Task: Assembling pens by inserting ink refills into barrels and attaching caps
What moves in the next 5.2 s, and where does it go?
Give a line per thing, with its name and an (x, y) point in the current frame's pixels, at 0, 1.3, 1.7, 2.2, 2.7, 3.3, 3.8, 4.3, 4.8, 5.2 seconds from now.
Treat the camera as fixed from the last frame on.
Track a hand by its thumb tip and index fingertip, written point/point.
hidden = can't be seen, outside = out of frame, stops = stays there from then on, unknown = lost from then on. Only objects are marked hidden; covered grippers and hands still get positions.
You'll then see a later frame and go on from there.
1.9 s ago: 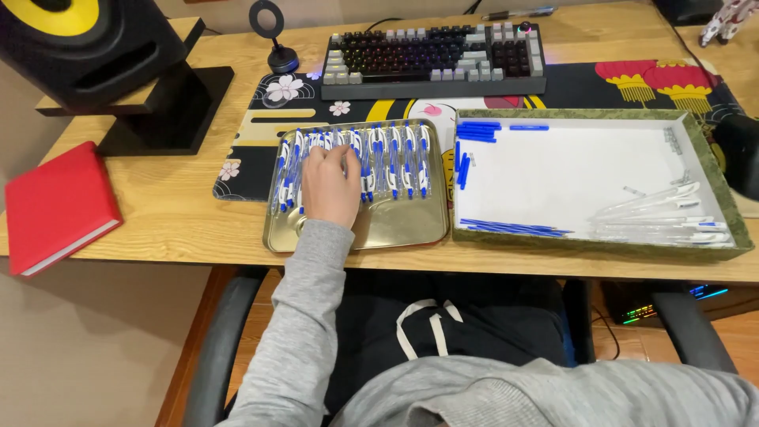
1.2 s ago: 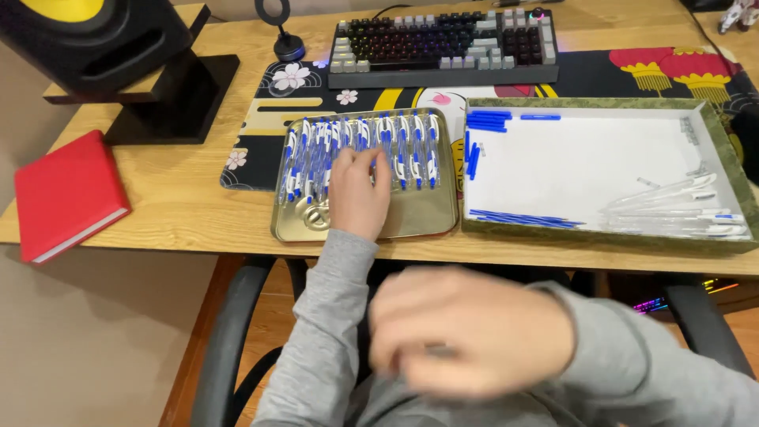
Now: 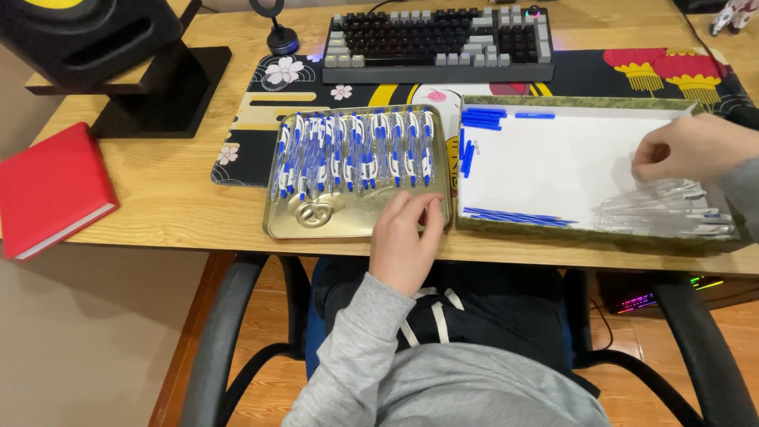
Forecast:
clear pen barrel with white clip: (648, 193) (648, 192) (624, 123) (471, 172) (482, 177) (470, 232) (467, 229) (473, 232) (458, 224) (452, 220)
thin blue ink refill: hidden hidden hidden hidden hidden hidden hidden hidden (518, 218) (509, 190)
left hand: (434, 206)/(442, 198) (441, 208)/(449, 199) (448, 208)/(458, 198) (491, 221)/(489, 208) (457, 204)/(453, 193) (496, 226)/(491, 210) (492, 225)/(484, 209) (496, 232)/(486, 220) (484, 220)/(473, 212) (479, 217)/(465, 208)
right hand: (638, 169)/(644, 175) (658, 192)/(660, 190) (631, 137)/(629, 132) (482, 190)/(476, 184) (617, 102)/(615, 83) (501, 209)/(492, 205) (499, 218)/(493, 215) (501, 205)/(502, 221) (509, 219)/(510, 218) (514, 194)/(515, 197)

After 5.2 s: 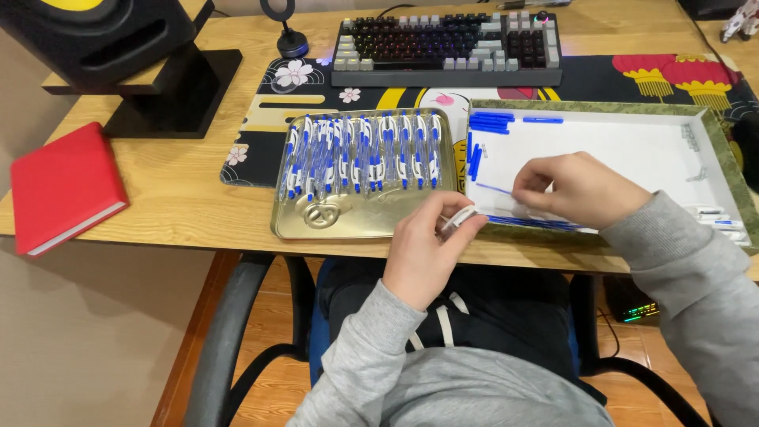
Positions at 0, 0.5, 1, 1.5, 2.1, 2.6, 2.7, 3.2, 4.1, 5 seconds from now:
clear pen barrel with white clip: (455, 222) (430, 218) (436, 219) (439, 222) (450, 228) (450, 226) (450, 225) (456, 225) (454, 224) (472, 240)
thin blue ink refill: (512, 193) (513, 197) (513, 204) (517, 190) (534, 168) (518, 181) (522, 176) (500, 203) hidden hidden
blue pen cap: (543, 120) (543, 120) (543, 120) (543, 120) (543, 120) (543, 120) (543, 120) (543, 120) (560, 152) (533, 201)
left hand: (482, 220)/(469, 210) (453, 199)/(458, 203) (463, 202)/(466, 203) (467, 208)/(471, 207) (480, 217)/(481, 219) (476, 219)/(479, 214) (477, 218)/(476, 217) (484, 220)/(481, 213) (486, 221)/(479, 217) (507, 227)/(509, 226)
right hand: (518, 198)/(519, 200) (517, 196)/(483, 191) (507, 210)/(489, 206) (511, 187)/(505, 179) (554, 149)/(576, 121) (536, 159)/(548, 159) (542, 153)/(557, 153) (516, 193)/(517, 191) (566, 164)/(564, 147) (533, 203)/(535, 181)

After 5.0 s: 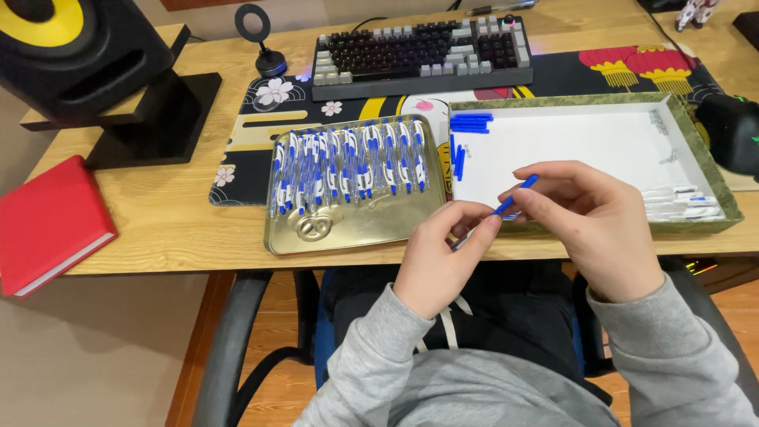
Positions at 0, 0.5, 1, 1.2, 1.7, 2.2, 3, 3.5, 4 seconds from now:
clear pen barrel with white clip: (463, 238) (460, 240) (457, 232) (462, 227) (473, 216) (454, 211) (320, 142) hidden hidden
blue pen cap: (516, 195) (505, 205) (494, 205) (490, 205) (479, 205) (409, 166) (323, 119) hidden hidden
left hand: (494, 223)/(496, 222) (490, 222)/(494, 220) (489, 220)/(492, 216) (487, 219)/(490, 215) (485, 220)/(491, 210) (469, 209)/(468, 193) (323, 147)/(316, 137) (344, 142)/(334, 144) (472, 222)/(476, 214)
right hand: (517, 197)/(516, 177) (511, 197)/(522, 185) (505, 205)/(491, 220) (503, 213)/(486, 221) (511, 205)/(493, 181) (521, 203)/(503, 190) (508, 211)/(489, 211) (495, 223)/(480, 222) (594, 200)/(603, 196)

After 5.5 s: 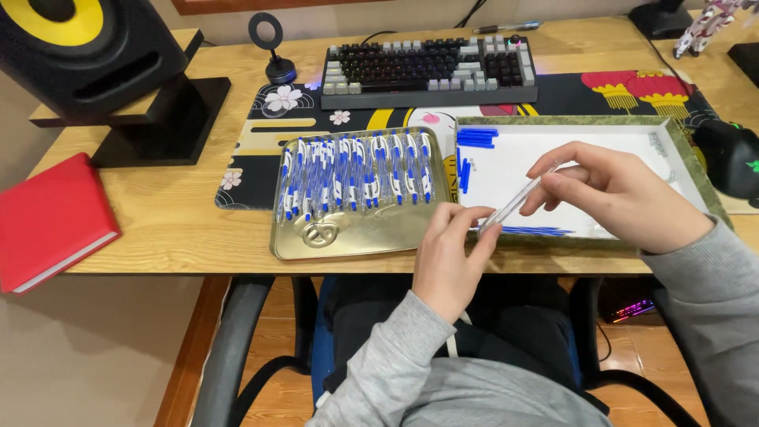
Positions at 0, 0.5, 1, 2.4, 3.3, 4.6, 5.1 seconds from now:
clear pen barrel with white clip: (511, 205) (503, 192) (509, 196) (507, 197) (507, 197) (487, 223) (481, 225)
small metal spring: hidden hidden hidden (647, 165) (629, 163) (510, 214) hidden
left hand: (497, 229)/(491, 212) (483, 228)/(479, 225) (485, 229)/(480, 225) (485, 232)/(481, 228) (485, 233)/(479, 229) (498, 232)/(497, 215) (495, 230)/(492, 218)
right hand: (544, 179)/(528, 179) (634, 177)/(641, 182) (650, 180)/(658, 193) (650, 170)/(650, 164) (639, 157)/(628, 164) (518, 217)/(511, 218) (511, 215)/(502, 215)

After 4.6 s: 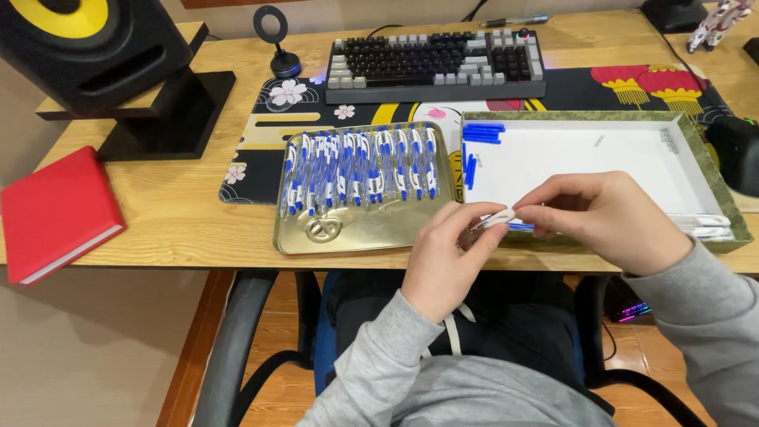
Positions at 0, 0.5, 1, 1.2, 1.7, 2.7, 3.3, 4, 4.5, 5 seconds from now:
clear pen barrel with white clip: (491, 221) (485, 222) (467, 212) (470, 213) (464, 209) (471, 213) (461, 213) (448, 225) (452, 225) (455, 224)
thin blue ink refill: hidden hidden hidden hidden hidden (533, 225) (543, 142) (534, 159) (535, 162) (501, 196)
left hand: (502, 229)/(502, 212) (499, 228)/(496, 216) (478, 214)/(479, 206) (481, 215)/(481, 207) (476, 212)/(477, 204) (481, 215)/(481, 208) (470, 216)/(478, 190) (474, 210)/(472, 215) (478, 212)/(482, 214) (480, 215)/(478, 212)

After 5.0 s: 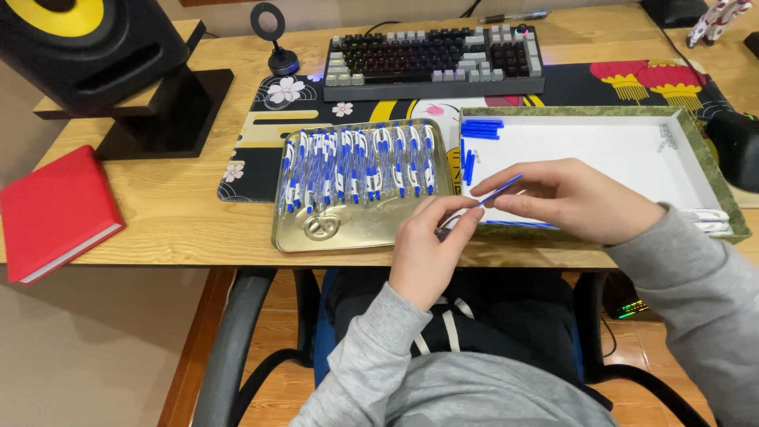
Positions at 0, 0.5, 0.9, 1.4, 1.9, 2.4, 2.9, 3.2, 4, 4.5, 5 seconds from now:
clear pen barrel with white clip: (452, 221) (443, 219) (442, 219) (448, 218) (453, 221) (459, 218) (461, 225) (462, 227) (463, 226) (464, 209) hidden
blue pen cap: (480, 138) (480, 138) (476, 135) (502, 157) (495, 168) (483, 191) (493, 181) (502, 193) (489, 207) (475, 196) hidden
left hand: (476, 211)/(475, 208) (469, 207)/(470, 203) (467, 206)/(468, 203) (472, 209)/(470, 202) (470, 207)/(477, 200) (477, 208)/(478, 198) (482, 214)/(486, 204) (482, 214)/(487, 208) (486, 217)/(490, 210) (476, 205)/(478, 206) (445, 202)/(442, 237)
right hand: (502, 195)/(478, 192) (490, 166)/(493, 140) (485, 163)/(491, 138) (515, 163)/(523, 161) (511, 184)/(506, 179) (491, 209)/(486, 197) (488, 201)/(490, 193) (490, 210)/(488, 204) (495, 210)/(484, 203) (493, 220)/(473, 183) (490, 223)/(468, 204)

